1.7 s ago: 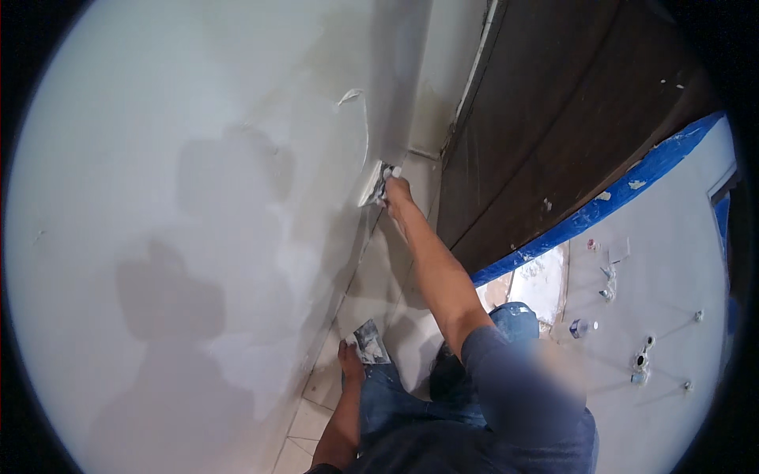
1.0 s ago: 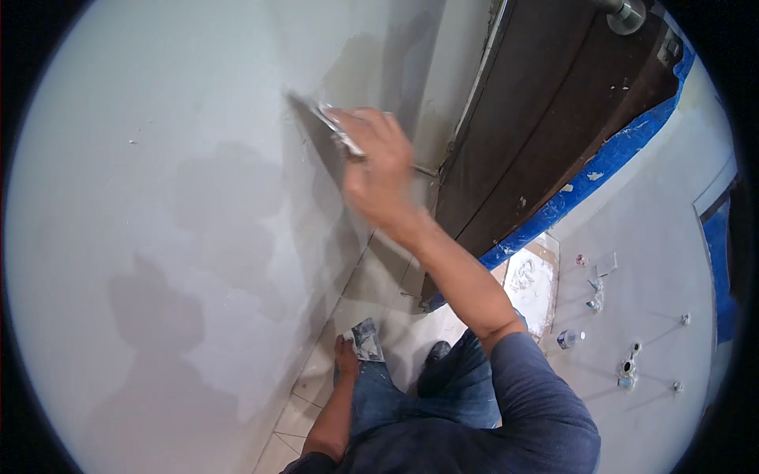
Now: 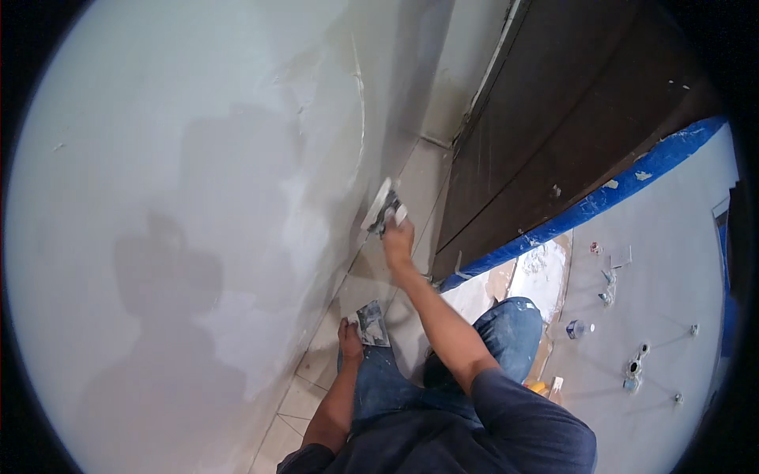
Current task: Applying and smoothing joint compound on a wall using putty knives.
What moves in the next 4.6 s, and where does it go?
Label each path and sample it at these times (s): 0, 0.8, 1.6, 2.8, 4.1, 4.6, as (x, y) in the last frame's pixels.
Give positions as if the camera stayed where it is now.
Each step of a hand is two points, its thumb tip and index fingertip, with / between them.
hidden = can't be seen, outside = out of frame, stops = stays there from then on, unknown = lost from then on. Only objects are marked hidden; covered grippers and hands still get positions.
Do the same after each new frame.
wide steel putty knife with white grip: (384, 209) (257, 80) (359, 164) (210, 222) (342, 225) (200, 310)
right hand: (383, 212)/(380, 207) (268, 102)/(278, 47) (363, 182)/(355, 151) (274, 232)/(209, 203) (350, 214)/(342, 216) (263, 306)/(206, 287)

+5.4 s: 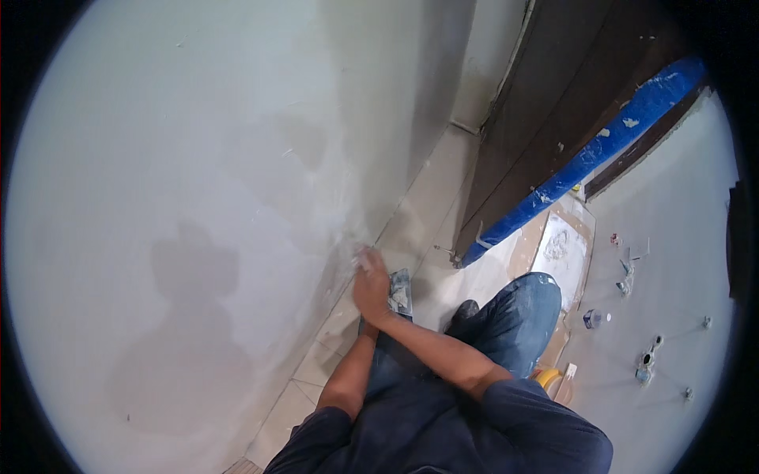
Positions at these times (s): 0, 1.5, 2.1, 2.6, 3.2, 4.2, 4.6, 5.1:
wide steel putty knife with white grip: (361, 257) (371, 238) (284, 240) (310, 279) (318, 196) (407, 314) (443, 229) (518, 208)
wide steel putty knife with white grip: (398, 293) (391, 301) (388, 295) (389, 293) (389, 286) (374, 288) (336, 310) (223, 397)
left hand: (380, 287)/(383, 284) (378, 283)/(380, 276) (372, 277)/(375, 276) (366, 278)/(370, 276) (386, 274)/(389, 270) (356, 292)/(364, 280) (308, 308)/(312, 289) (200, 388)/(199, 355)
right hand: (363, 261)/(367, 241) (374, 227)/(370, 229) (315, 262)/(303, 227) (338, 287)/(343, 279) (310, 205)/(322, 196) (422, 324)/(409, 314) (452, 231)/(445, 228) (531, 208)/(535, 201)

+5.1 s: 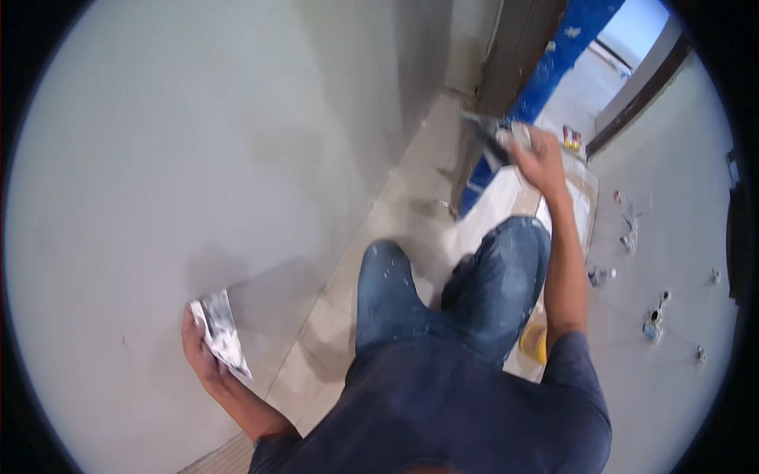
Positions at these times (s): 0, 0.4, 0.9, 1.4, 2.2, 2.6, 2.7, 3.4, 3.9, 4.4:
wide steel putty knife with white grip: (492, 137) (482, 121) (425, 109) (407, 118) (450, 146) (599, 218) (596, 278) (507, 381) (509, 383) (518, 391)
wide steel putty knife with white grip: (219, 332) (207, 336) (206, 332) (209, 330) (204, 326) hidden hidden hidden (222, 256) (239, 286)
dark wooden door covered with blue plastic: (531, 77) (502, 117) (459, 125) (444, 114) (447, 26) (436, 101) stops
left hand: (198, 321)/(200, 293) (184, 312)/(188, 294) (188, 307)/(195, 289) (189, 305)/(195, 294) (187, 309)/(196, 288) (181, 293)/(186, 274) (174, 290)/(175, 271) (198, 247)/(211, 233) (212, 261)/(210, 243) (213, 264)/(222, 244)
right hand: (502, 135)/(509, 132) (490, 110)/(501, 108) (426, 97)/(431, 87) (403, 102)/(410, 93) (461, 129)/(452, 128) (615, 224)/(609, 215) (609, 283)/(604, 274) (522, 376)/(520, 381) (519, 379)/(521, 385) (528, 381)/(528, 382)

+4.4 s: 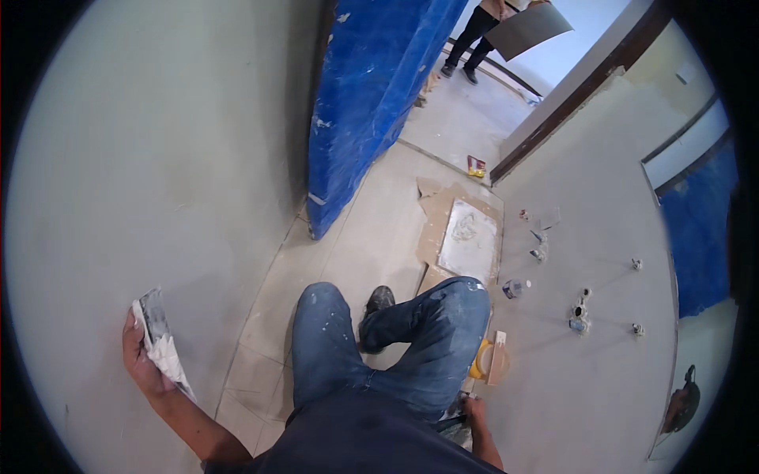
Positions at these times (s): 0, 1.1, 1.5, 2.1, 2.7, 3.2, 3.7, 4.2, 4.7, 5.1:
wide steel putty knife with white grip: (458, 406) (314, 233) (285, 252) (294, 238) (248, 254) (268, 231) (227, 237) (289, 332) (331, 306) (302, 305)
wide steel putty knife with white grip: (160, 341) (132, 394) (119, 421) (146, 449) (164, 424) (160, 401) (173, 360) (252, 307) (156, 375) (102, 416)
left hand: (131, 317)/(137, 294) (106, 359)/(109, 349) (97, 377)/(94, 381) (111, 411)/(116, 413) (133, 401)/(134, 403) (127, 380)/(129, 374) (148, 353)/(155, 332) (229, 309)/(235, 305) (317, 259)/(315, 251) (290, 228)/(282, 215)
right hand: (465, 395)/(465, 397) (319, 227)/(315, 225) (284, 252)/(285, 251) (285, 240)/(285, 240) (256, 251)/(262, 238) (269, 226)/(270, 227) (226, 247)/(227, 233) (327, 355)/(296, 339) (338, 305)/(336, 291) (315, 303)/(309, 289)

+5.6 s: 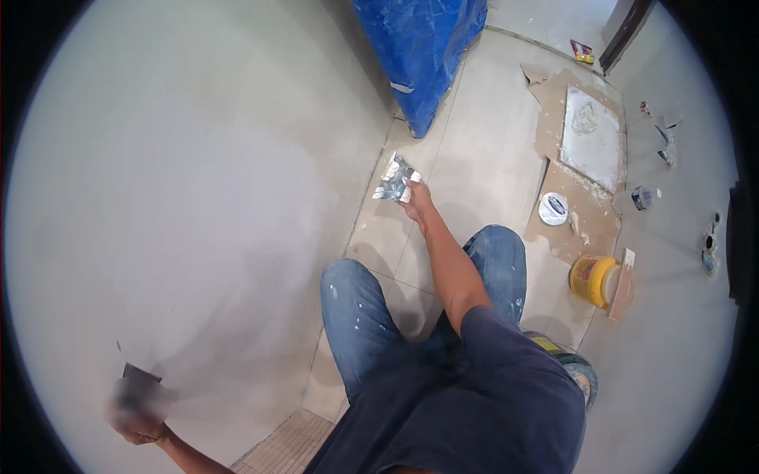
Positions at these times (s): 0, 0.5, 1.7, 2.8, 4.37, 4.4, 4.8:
wide steel putty knife with white grip: (396, 179) (390, 170) (388, 168) (385, 174) (381, 197) (381, 196) (352, 167)
wide steel putty knife with white grip: (139, 389) (144, 409) hidden (152, 384) (153, 394) stops
left hand: (125, 411)/(112, 395) (125, 420)/(122, 405) (132, 402)/(125, 393) (134, 405)/(125, 393) (134, 408)/(124, 404) stops
right hand: (404, 176)/(402, 167) (394, 164)/(394, 161) (390, 164)/(393, 164) (385, 169)/(388, 168) (378, 194)/(379, 189) (379, 192)/(380, 189) (349, 172)/(355, 163)

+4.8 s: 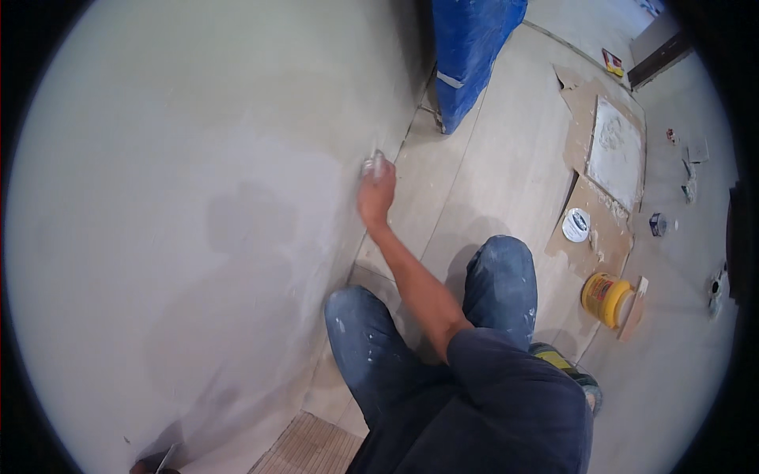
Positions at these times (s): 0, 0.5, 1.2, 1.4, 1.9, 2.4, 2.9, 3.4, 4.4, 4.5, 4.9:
wide steel putty knife with white grip: (374, 164) (389, 194) (391, 183) (362, 183) (457, 198) (618, 167) (618, 146) (614, 168) (613, 160) (618, 157) (643, 159)
wide steel putty knife with white grip: (165, 459) (163, 459) (173, 465) (169, 467) (160, 441) (239, 356) (321, 273) (396, 238) (435, 263) (436, 264) (452, 252)
left hand: outside/(143, 468) (149, 473)/(142, 472) outside outside/(148, 467) (152, 469)/(138, 446) (129, 438)/(124, 432) (295, 269)/(291, 270) (380, 219)/(376, 231) (418, 237)/(410, 255) (419, 236)/(410, 256) (434, 229)/(439, 229)
right hand: (371, 170)/(377, 159) (390, 196)/(394, 194) (388, 182)/(388, 182) (355, 189)/(365, 177) (473, 212)/(471, 200) (624, 179)/(625, 171) (627, 158)/(619, 147) (630, 178)/(621, 169) (616, 164)/(616, 164) (619, 160)/(622, 159) (644, 164)/(647, 163)

